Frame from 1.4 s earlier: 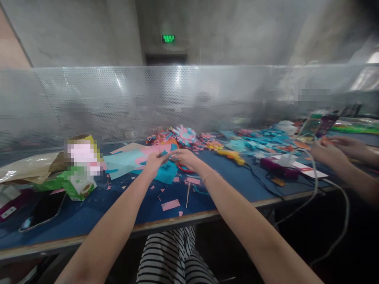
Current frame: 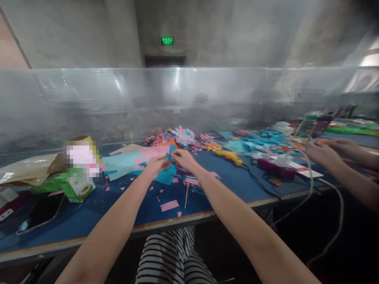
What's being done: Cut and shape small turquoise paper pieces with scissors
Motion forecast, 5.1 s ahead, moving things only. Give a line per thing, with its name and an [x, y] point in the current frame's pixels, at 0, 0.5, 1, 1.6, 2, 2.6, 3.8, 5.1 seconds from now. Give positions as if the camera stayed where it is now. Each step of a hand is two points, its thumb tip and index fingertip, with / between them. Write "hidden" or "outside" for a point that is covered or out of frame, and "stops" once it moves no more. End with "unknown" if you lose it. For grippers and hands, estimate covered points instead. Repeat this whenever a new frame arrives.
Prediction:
small turquoise paper piece: [169, 157] [166, 158] [168, 158] [170, 157] [170, 157] [171, 152] [171, 150] [169, 152]
right hand: [172, 155]/[172, 158] [170, 157]/[169, 159] [170, 158]/[170, 159] [172, 155]/[170, 155] [170, 158]/[167, 158] [170, 153]/[169, 152] [170, 151]/[170, 146] [171, 149]/[170, 149]

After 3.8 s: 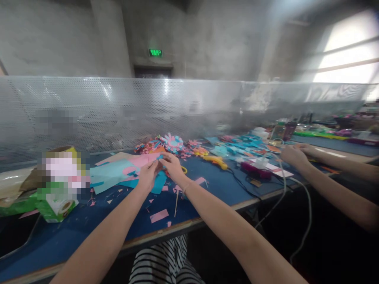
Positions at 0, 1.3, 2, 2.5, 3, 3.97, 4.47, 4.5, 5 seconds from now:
large turquoise paper sheet: [158, 183] [158, 183] [158, 183] [158, 183] [158, 183] [158, 183] [150, 184] [150, 184] [153, 183]
left hand: [160, 161]/[162, 161] [160, 162]/[158, 166] [141, 158]/[140, 158] [138, 165]/[136, 163] [138, 174]/[138, 169] [148, 175]/[152, 175] [146, 169]/[150, 168] [146, 169]/[150, 168] [149, 172]/[152, 169]
right hand: [160, 160]/[160, 155] [160, 158]/[159, 158] [169, 158]/[170, 157] [154, 172]/[150, 168] [164, 174]/[165, 169] [170, 166]/[172, 165] [165, 173]/[161, 172] [166, 172]/[161, 172] [158, 166]/[158, 165]

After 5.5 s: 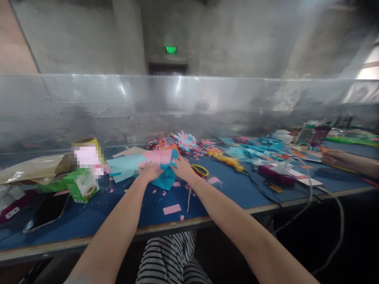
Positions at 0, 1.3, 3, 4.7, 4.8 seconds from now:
left hand: [163, 171]/[159, 165] [157, 163]/[157, 162] unknown
right hand: [171, 166]/[172, 160] [163, 169]/[158, 169] [183, 161]/[178, 159] [186, 163]/[189, 164] [188, 162]/[191, 164]

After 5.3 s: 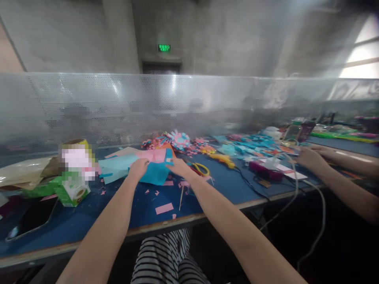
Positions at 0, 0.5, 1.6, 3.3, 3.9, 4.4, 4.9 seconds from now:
large turquoise paper sheet: [155, 174] [155, 169] [166, 163] [150, 134] [154, 136] stops
red-handled scissors: [187, 172] [187, 172] [187, 172] [181, 154] [181, 154] [180, 154] [178, 152]
left hand: [147, 164]/[150, 162] [146, 164]/[150, 163] [157, 166]/[155, 164] [147, 153]/[145, 148] stops
right hand: [166, 165]/[169, 161] [169, 162]/[162, 160] [186, 155]/[183, 152] [173, 156]/[175, 158] unknown

